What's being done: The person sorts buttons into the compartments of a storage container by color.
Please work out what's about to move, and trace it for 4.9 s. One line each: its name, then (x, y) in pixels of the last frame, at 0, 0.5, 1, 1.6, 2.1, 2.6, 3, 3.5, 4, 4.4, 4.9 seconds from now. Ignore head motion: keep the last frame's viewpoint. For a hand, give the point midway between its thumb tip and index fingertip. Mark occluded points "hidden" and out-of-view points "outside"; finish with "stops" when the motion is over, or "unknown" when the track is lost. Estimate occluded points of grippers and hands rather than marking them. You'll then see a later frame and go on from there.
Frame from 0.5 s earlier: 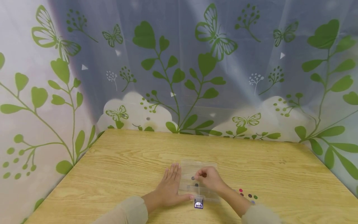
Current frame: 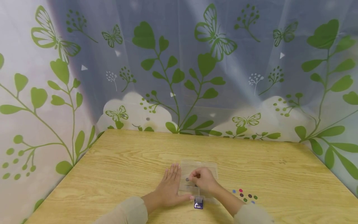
right hand: (189, 176) (187, 177) (191, 175) (196, 173) (200, 174) (204, 175) (208, 175) (214, 176) (219, 178) (222, 181) (227, 183)

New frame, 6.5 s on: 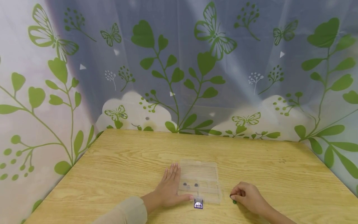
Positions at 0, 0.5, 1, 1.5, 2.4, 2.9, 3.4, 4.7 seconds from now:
dark purple button: (231, 196) (232, 196) (232, 195) (233, 192) (232, 188) (227, 187) (222, 187) (212, 190)
right hand: (228, 193) (229, 192) (229, 190) (231, 188) (231, 185) (227, 184) (222, 183) (212, 185)

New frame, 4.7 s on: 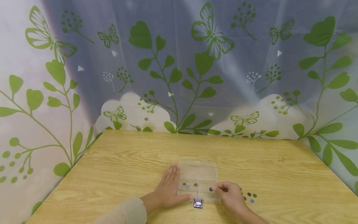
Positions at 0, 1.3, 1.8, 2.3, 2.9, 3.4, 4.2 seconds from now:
right hand: (211, 185) (224, 178) (232, 177) (240, 178) (237, 184) (237, 187) (237, 190)

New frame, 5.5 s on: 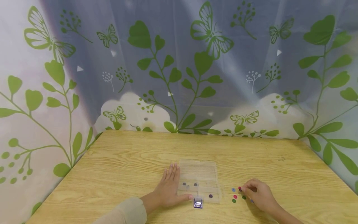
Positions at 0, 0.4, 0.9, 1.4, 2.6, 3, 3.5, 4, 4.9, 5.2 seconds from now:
dark purple button: (241, 189) (239, 187) (235, 186) (230, 185) (219, 185) (215, 186) (210, 188) (207, 191) (204, 195) (204, 195)
right hand: (239, 186) (238, 185) (235, 183) (230, 183) (221, 182) (216, 183) (212, 184) (208, 187) (211, 186) (215, 183)

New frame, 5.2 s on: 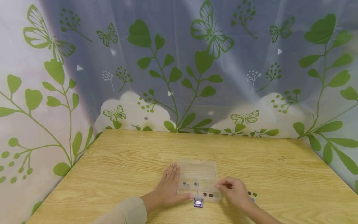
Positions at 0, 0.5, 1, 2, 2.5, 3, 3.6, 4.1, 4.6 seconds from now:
right hand: (215, 183) (221, 182) (225, 183) (236, 184) (241, 186) (245, 186) (244, 187) stops

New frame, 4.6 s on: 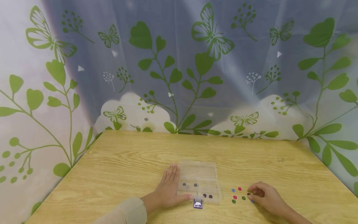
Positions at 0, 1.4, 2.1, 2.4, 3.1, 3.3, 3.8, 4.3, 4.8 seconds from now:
dark purple button: (249, 194) (248, 193) (249, 189) (248, 188) (242, 185) (241, 185) (235, 184) (229, 184) (224, 185)
right hand: (245, 191) (245, 190) (246, 185) (245, 184) (240, 182) (239, 182) (233, 181) (228, 181) (223, 181)

